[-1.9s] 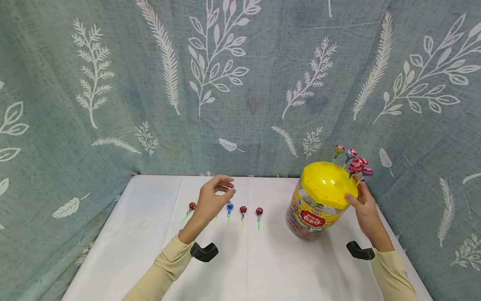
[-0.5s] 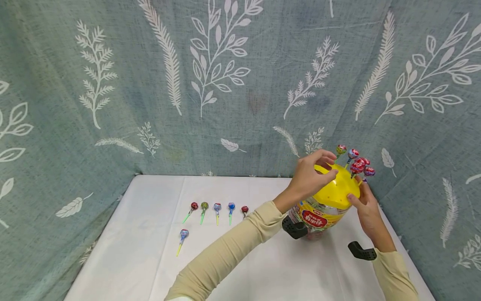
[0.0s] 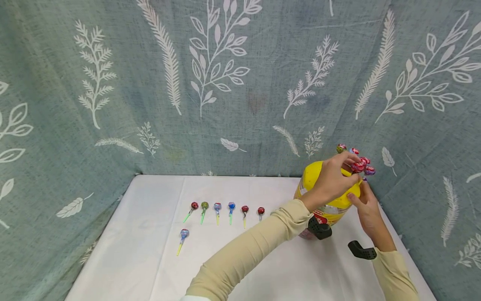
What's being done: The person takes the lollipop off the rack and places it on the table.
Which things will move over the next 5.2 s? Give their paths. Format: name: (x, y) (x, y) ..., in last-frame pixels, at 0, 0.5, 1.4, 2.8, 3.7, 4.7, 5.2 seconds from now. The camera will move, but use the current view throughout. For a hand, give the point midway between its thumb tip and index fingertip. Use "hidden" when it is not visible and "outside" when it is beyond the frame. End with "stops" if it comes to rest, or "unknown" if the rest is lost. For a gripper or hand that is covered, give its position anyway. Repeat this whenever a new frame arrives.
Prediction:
dark red lollipop with yellow stick: (357, 168) (357, 163) (319, 168) (245, 202) (210, 218) (198, 233) (204, 233)
left hand: (348, 167) (348, 162) (312, 169) (239, 202) (204, 218) (193, 232) (193, 231)

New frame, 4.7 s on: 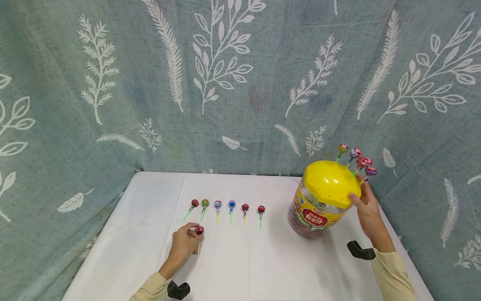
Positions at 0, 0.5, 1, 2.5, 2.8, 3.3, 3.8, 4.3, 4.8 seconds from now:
left hand: (194, 229) (194, 228) (196, 214) (267, 175) (281, 170) (311, 165) (338, 160) (350, 161) (351, 161)

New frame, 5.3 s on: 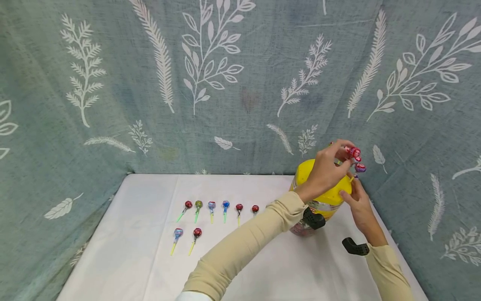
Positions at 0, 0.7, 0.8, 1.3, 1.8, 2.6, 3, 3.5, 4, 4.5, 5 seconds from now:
red lollipop with green stick: (354, 152) (331, 158) (328, 161) (307, 173) (284, 188) (247, 204) (233, 211) (221, 221) (211, 228) (210, 233) (212, 234)
left hand: (342, 153) (321, 159) (317, 162) (297, 175) (275, 189) (240, 206) (226, 212) (214, 223) (204, 230) (202, 235) (203, 236)

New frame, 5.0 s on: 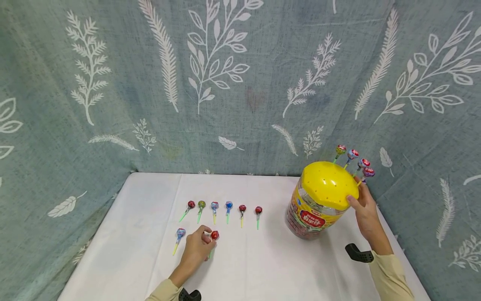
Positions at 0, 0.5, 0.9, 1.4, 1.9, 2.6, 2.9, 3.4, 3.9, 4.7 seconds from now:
green lollipop with green stick: (340, 150) (340, 150) (340, 150) (340, 150) (340, 150) (340, 150) (340, 150) (340, 150) (338, 149) (340, 139)
left hand: (205, 237) (204, 233) (210, 220) (230, 199) (252, 181) (285, 161) (298, 155) (313, 150) (325, 148) (328, 140)

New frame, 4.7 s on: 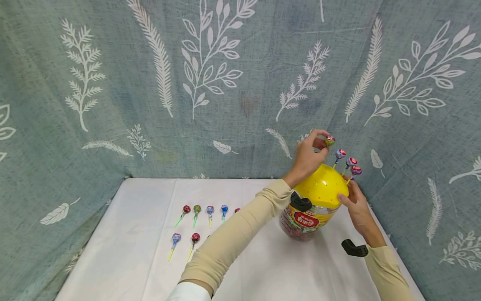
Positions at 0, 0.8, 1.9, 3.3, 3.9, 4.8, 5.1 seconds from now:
green lollipop with green stick: (330, 140) (306, 149) (277, 175) (230, 216) (222, 230) (222, 239) (223, 238)
left hand: (319, 142) (297, 151) (270, 175) (224, 217) (215, 232) (213, 241) (214, 240)

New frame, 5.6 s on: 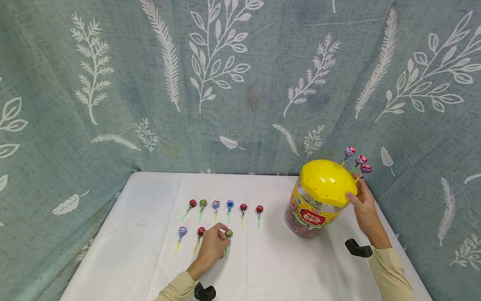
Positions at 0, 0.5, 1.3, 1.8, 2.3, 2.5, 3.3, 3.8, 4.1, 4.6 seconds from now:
green lollipop with green stick: (229, 233) (225, 244) stops
left hand: (221, 235) (222, 226) (243, 201) (264, 184) (281, 172) (287, 168) (318, 156) (340, 154) (340, 152) (339, 148)

